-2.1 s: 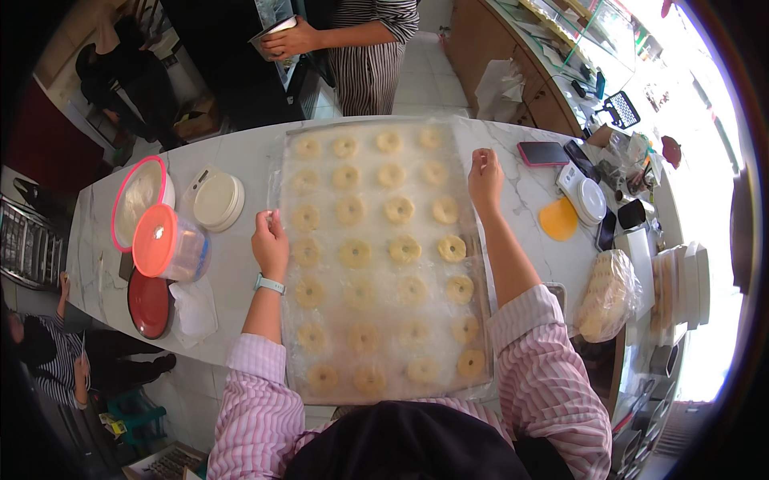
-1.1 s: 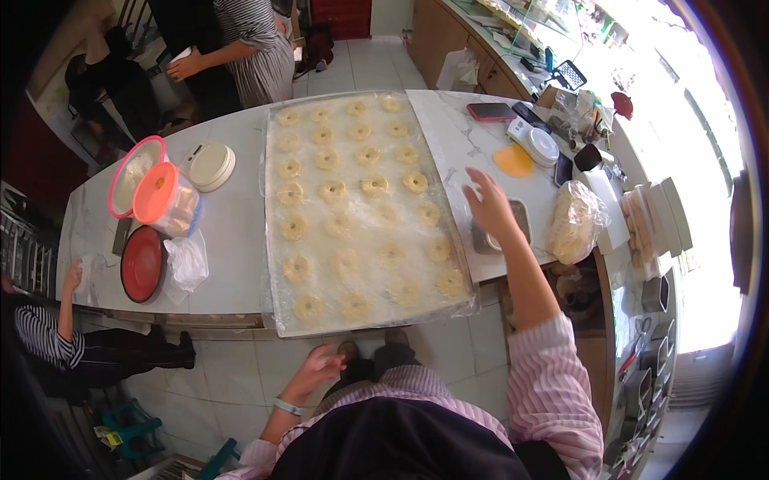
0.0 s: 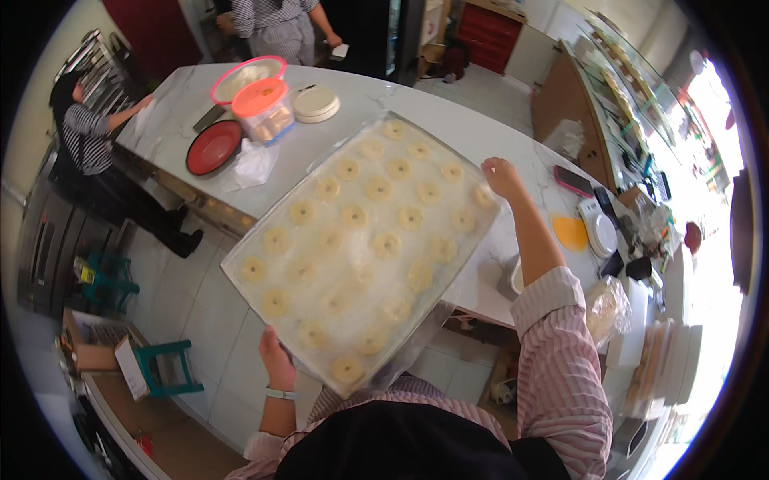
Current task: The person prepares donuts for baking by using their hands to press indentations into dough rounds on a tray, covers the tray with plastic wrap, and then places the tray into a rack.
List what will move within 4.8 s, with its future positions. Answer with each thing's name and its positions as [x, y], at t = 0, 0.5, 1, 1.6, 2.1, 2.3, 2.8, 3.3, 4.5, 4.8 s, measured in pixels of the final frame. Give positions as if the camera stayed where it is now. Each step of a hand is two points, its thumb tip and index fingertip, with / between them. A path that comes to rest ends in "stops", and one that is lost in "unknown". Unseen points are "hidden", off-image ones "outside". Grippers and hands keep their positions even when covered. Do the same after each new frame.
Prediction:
plastic-covered tray of ring donuts: [364, 246] [338, 281] [235, 318] [158, 303] [176, 250] [178, 242] [183, 232] [201, 200] [194, 195] [194, 195]
tray of dough balls: hidden hidden hidden hidden hidden hidden hidden hidden [182, 272] [166, 306]
left hand: [272, 327]/[283, 322] [227, 340]/[243, 334] [153, 360]/[166, 356] [129, 364]/[137, 359] [150, 313]/[158, 311] [154, 304]/[163, 302] [172, 284]/[180, 281] [199, 222]/[207, 221] [169, 322]/[176, 322] [158, 361]/[165, 358]
right hand: [484, 167]/[486, 166] [469, 197]/[461, 218] [347, 252]/[349, 266] [195, 234]/[213, 237] [207, 190]/[222, 190] [209, 182]/[222, 172] [205, 194]/[215, 189] [219, 250]/[221, 241] [228, 250]/[237, 255] [216, 291]/[223, 292]

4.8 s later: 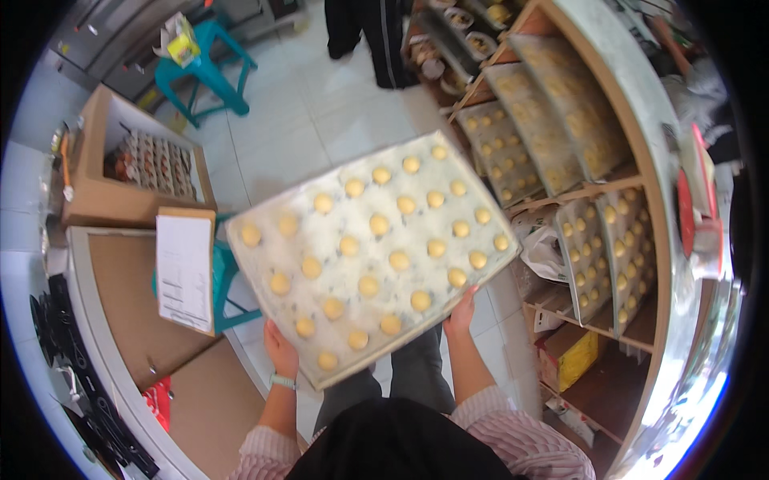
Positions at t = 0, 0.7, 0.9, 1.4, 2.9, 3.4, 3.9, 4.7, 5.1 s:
tray of dough balls: [373, 252] [498, 416] [554, 438] [604, 403] [672, 349] stops
donut dough piece: [328, 360] [328, 360] [328, 360] [328, 360] [328, 360] [328, 360] [328, 360] [328, 360] [643, 419]
left hand: [270, 322]/[282, 315] [262, 425]/[268, 408] [340, 478]/[348, 455] [524, 449]/[518, 430] [637, 403]/[629, 408] [653, 408]/[642, 421] [671, 384]/[661, 398] [668, 376]/[664, 381] [663, 379]/[661, 385]
right hand: [477, 285]/[461, 277] [514, 471]/[505, 458] outside/[533, 478] [606, 450]/[597, 439] [648, 427]/[650, 422] [643, 430]/[642, 430] [648, 426]/[655, 418] [641, 423]/[647, 416] [638, 428]/[641, 423]

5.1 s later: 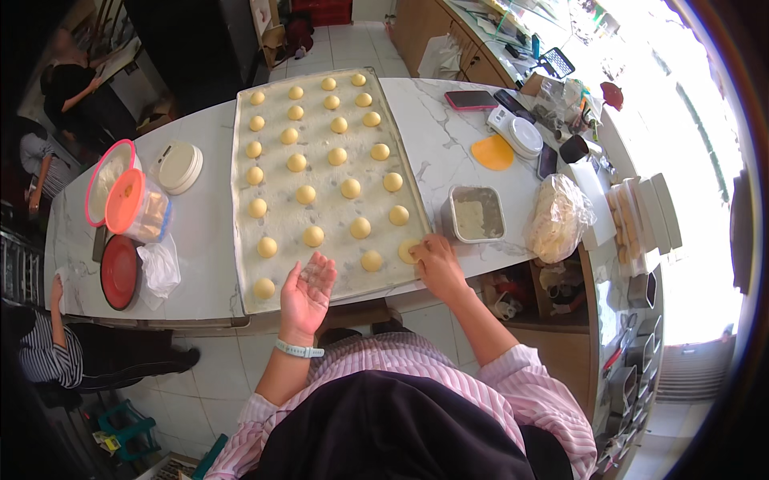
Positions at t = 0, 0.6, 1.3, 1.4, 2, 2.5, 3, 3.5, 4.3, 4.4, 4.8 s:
donut dough piece: [410, 251] [412, 260] [387, 245] [388, 245] [400, 252] [406, 258] [410, 266] [411, 267] [412, 256] [412, 256] [418, 251]
left hand: [298, 264]/[317, 255] [401, 251]/[406, 254] [392, 243]/[390, 232] [390, 242]/[388, 231] [394, 243]/[396, 239] [394, 244]/[398, 243] [402, 249]/[406, 255] [403, 252]/[405, 258] [382, 232]/[383, 232] [368, 228]/[371, 227] [427, 275]/[424, 246]
right hand: [422, 261]/[417, 254] [409, 266]/[413, 249] [401, 244]/[402, 231] [401, 244]/[401, 232] [411, 253]/[408, 240] [418, 250]/[414, 239] [418, 256]/[413, 245] [424, 258]/[420, 246] [413, 256]/[409, 247] [415, 255]/[412, 243] [469, 212]/[466, 211]

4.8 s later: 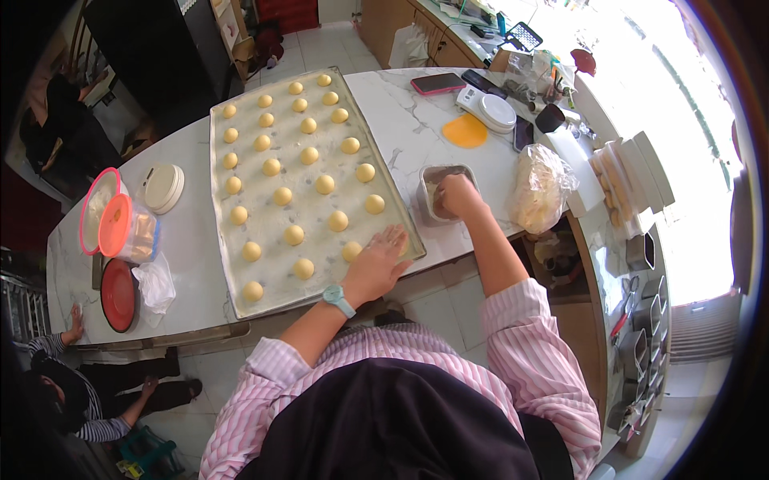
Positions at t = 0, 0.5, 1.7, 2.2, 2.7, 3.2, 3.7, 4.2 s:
donut dough piece: [352, 252] hidden [351, 252] [349, 254] [356, 258] [329, 250] [339, 252] [345, 252]
left hand: [409, 261]/[403, 233] [294, 221]/[342, 218] [263, 266]/[285, 254] [290, 276]/[306, 268] [342, 259]/[353, 261] [333, 250]/[341, 247] [329, 251]/[327, 239] [329, 249]/[333, 240]
right hand: [447, 194]/[444, 193] [355, 275]/[355, 238] [369, 257]/[358, 252] [363, 263]/[355, 255] [358, 262]/[357, 247] [340, 267]/[337, 250] [341, 249]/[337, 239] [348, 249]/[343, 237]

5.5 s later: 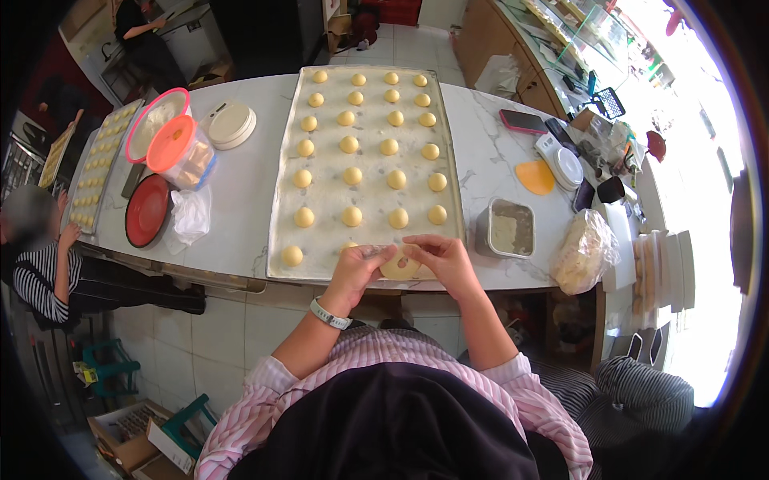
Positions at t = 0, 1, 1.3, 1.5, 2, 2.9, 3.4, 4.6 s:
metal flour tin: [507, 229] [507, 229] [507, 229] [505, 226] [494, 182] [227, 214] stops
donut dough piece: [400, 264] [400, 260] [393, 268] [387, 276] [340, 292] [297, 301] [381, 266] [412, 240]
left hand: [393, 250]/[397, 253] [390, 248]/[394, 249] [393, 259]/[394, 257] [387, 268]/[386, 265] [347, 281]/[347, 273] [308, 290]/[307, 284] [385, 259]/[387, 252] [389, 221]/[388, 214]
right hand: [408, 254]/[402, 246] [404, 254]/[401, 243] [471, 237]/[475, 227] [487, 252]/[497, 243] [493, 209]/[496, 201] [258, 225]/[251, 207] [394, 250]/[391, 238] [411, 244]/[408, 237]

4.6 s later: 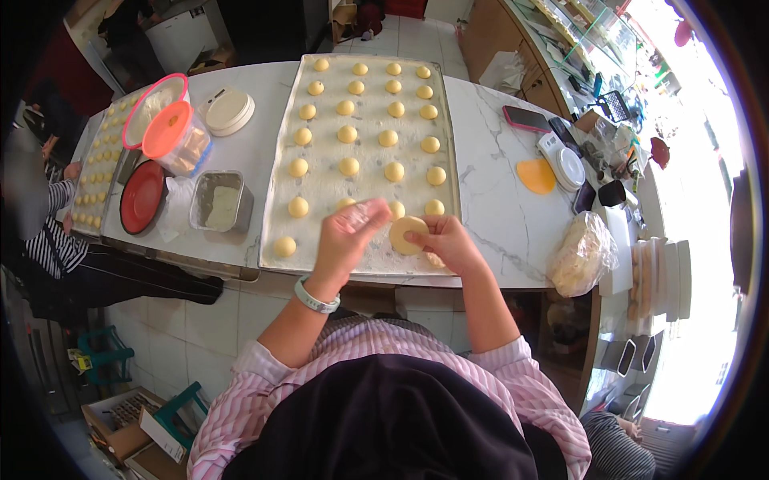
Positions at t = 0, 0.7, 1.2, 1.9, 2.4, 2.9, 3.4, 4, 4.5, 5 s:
donut dough piece: [408, 235] [397, 252] stops
donut dough piece: [344, 243] [344, 243] [345, 244] [345, 246] [341, 249] [367, 243] [379, 247] [372, 251] [374, 249] [373, 255]
left hand: [386, 215]/[385, 207] [281, 249]/[288, 245] [274, 259]/[283, 256] [297, 263]/[305, 263] [337, 251]/[344, 250] [360, 242]/[360, 232] [368, 241]/[371, 233] [365, 237]/[371, 235] [366, 228]/[373, 234] [370, 236]/[376, 244]
right hand: [407, 239]/[404, 232] [337, 277]/[337, 232] [336, 281]/[335, 238] [358, 256]/[353, 246] [346, 266]/[348, 248] [374, 246]/[374, 232] stops

